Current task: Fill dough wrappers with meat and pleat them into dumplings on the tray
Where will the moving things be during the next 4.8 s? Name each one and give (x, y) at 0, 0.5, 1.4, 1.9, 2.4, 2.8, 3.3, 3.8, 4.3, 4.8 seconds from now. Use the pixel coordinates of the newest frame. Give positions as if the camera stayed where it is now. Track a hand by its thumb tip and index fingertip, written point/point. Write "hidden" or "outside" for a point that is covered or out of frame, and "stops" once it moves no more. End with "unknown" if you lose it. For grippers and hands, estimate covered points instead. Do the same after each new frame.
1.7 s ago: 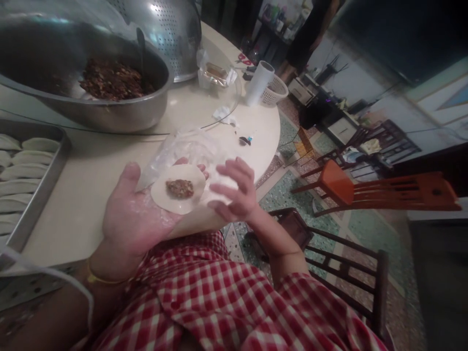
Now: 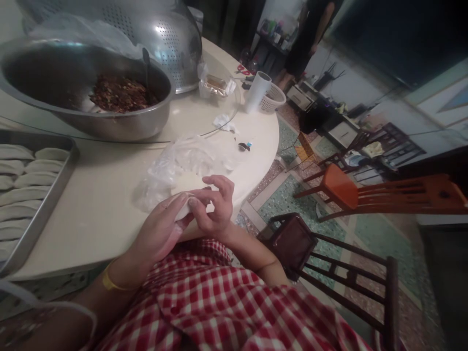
meat-filled dumpling wrapper: (186, 206) (187, 202) (180, 200) (174, 201) (175, 202) (171, 201) (166, 199) stops
left hand: (192, 195)/(196, 200) (186, 189)/(197, 182) (175, 198)/(173, 199) (172, 198)/(171, 195) (170, 196)/(169, 202) (163, 201)/(164, 198) (160, 201)/(161, 205) (159, 201)/(161, 204) (157, 199)/(162, 200) (159, 201)/(159, 196)
right hand: (194, 199)/(191, 197) (194, 195)/(198, 178) (189, 190)/(183, 191) (180, 199)/(173, 199) (171, 203)/(173, 199) (174, 199)/(170, 195) (176, 195)/(171, 192) (170, 201)/(163, 200) (167, 200)/(165, 198) (169, 198)/(166, 195)

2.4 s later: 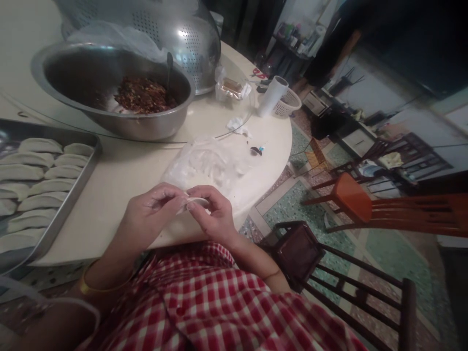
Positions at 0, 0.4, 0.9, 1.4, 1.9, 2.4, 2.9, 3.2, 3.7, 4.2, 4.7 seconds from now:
meat-filled dumpling wrapper: (190, 204) (186, 202) (181, 200) (178, 203) (177, 202) (179, 200) (176, 201) (176, 201) (178, 198) stops
left hand: (185, 198)/(184, 204) (178, 202)/(179, 198) (175, 202)/(176, 206) (174, 202)/(175, 205) (173, 200)/(177, 201) (175, 202)/(175, 196) (172, 200)/(174, 201) (173, 202)/(178, 196) (172, 200)/(177, 193) (171, 196)/(173, 199) (175, 196)/(178, 196)
right hand: (186, 205)/(188, 201) (190, 201)/(185, 197) (192, 197)/(186, 194) (185, 202)/(179, 201) (183, 202)/(180, 199) (184, 200)/(182, 197) (184, 201)/(180, 198) (183, 200)/(175, 198) (181, 197)/(171, 192) (180, 202)/(173, 185) (178, 204)/(175, 184)

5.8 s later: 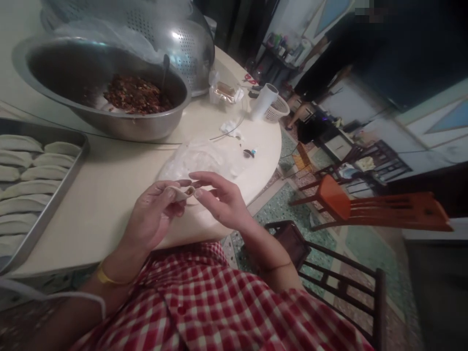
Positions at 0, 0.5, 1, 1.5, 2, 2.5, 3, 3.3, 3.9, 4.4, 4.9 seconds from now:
left hand: (180, 190)/(180, 191) (173, 196)/(175, 194) (181, 197)/(178, 194) (176, 193)/(177, 189) (177, 195)/(178, 189) (180, 196)/(181, 191) (187, 198)/(185, 194) (187, 196)/(186, 192) (187, 196)/(189, 189) stops
right hand: (190, 191)/(183, 178) (191, 188)/(186, 195) (184, 191)/(181, 197) (192, 189)/(185, 188) (190, 196)/(189, 193) (191, 197)/(191, 197) (193, 195)/(190, 199) (191, 202)/(189, 199) (196, 197)/(193, 197) (196, 199)/(187, 197) (197, 198)/(192, 201)

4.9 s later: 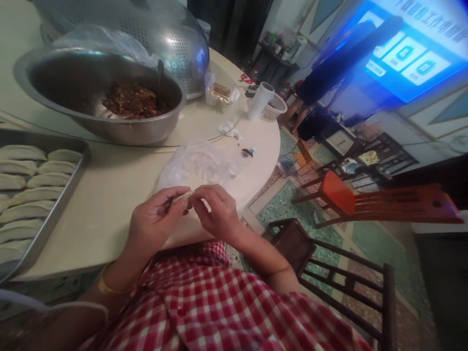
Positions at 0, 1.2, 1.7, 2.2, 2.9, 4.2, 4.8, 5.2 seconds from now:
meat-filled dumpling wrapper: (184, 198) (186, 202) (186, 203) (187, 204) (201, 222) (206, 221) stops
left hand: (188, 198)/(186, 190) (188, 199)/(187, 195) (190, 201)/(188, 197) (192, 203)/(190, 193) (200, 223)/(209, 222) (204, 221)/(212, 222) (202, 217)/(210, 216) (206, 218)/(215, 220)
right hand: (195, 198)/(190, 201) (191, 202)/(188, 195) (191, 204)/(187, 199) (197, 202)/(190, 198) (202, 195)/(181, 184) (209, 196)/(195, 184) (214, 194)/(195, 181) (211, 196)/(197, 184)

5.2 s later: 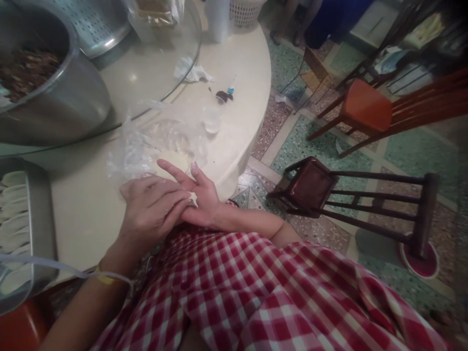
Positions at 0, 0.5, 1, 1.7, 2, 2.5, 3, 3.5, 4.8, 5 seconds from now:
left hand: (183, 197)/(191, 196) (189, 199)/(196, 197) (180, 197)/(183, 195) (176, 198)/(176, 193) (171, 199)/(172, 196) (168, 199)/(166, 198) (166, 200)/(165, 191) (166, 205)/(170, 195) (182, 203)/(192, 199) (182, 205)/(192, 198)
right hand: (188, 169)/(156, 163) (188, 170)/(159, 164) (193, 162)/(161, 161) (200, 160)/(166, 154) (196, 164)/(164, 157) (195, 161)/(162, 157) (190, 166)/(159, 160) (190, 167)/(161, 161) (183, 175)/(151, 176) (181, 176)/(153, 175)

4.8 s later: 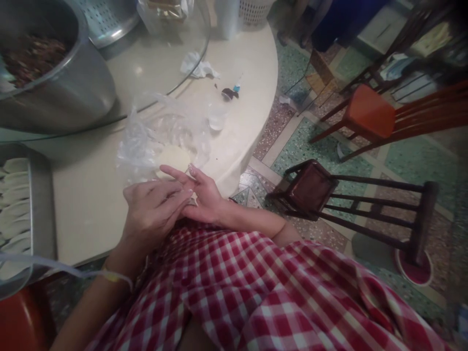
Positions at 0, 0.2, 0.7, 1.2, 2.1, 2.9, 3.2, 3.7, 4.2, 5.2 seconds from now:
meat-filled dumpling wrapper: (189, 199) (189, 199) (190, 200) (191, 199) (191, 196) (190, 196) (189, 197) (182, 197) (115, 231) outside
left hand: (184, 198)/(194, 194) (184, 199)/(194, 193) (191, 202)/(198, 193) (192, 202)/(199, 201) (185, 195)/(190, 193) (181, 196)/(184, 189) (177, 197)/(183, 189) (167, 200)/(170, 187) (81, 247)/(101, 236) outside
right hand: (186, 170)/(154, 169) (184, 171)/(157, 168) (183, 169)/(159, 170) (187, 172)/(157, 170) (195, 168)/(165, 162) (196, 165)/(165, 162) (197, 162)/(170, 160) (190, 163)/(159, 161) (135, 180)/(90, 194) (148, 169)/(128, 179)

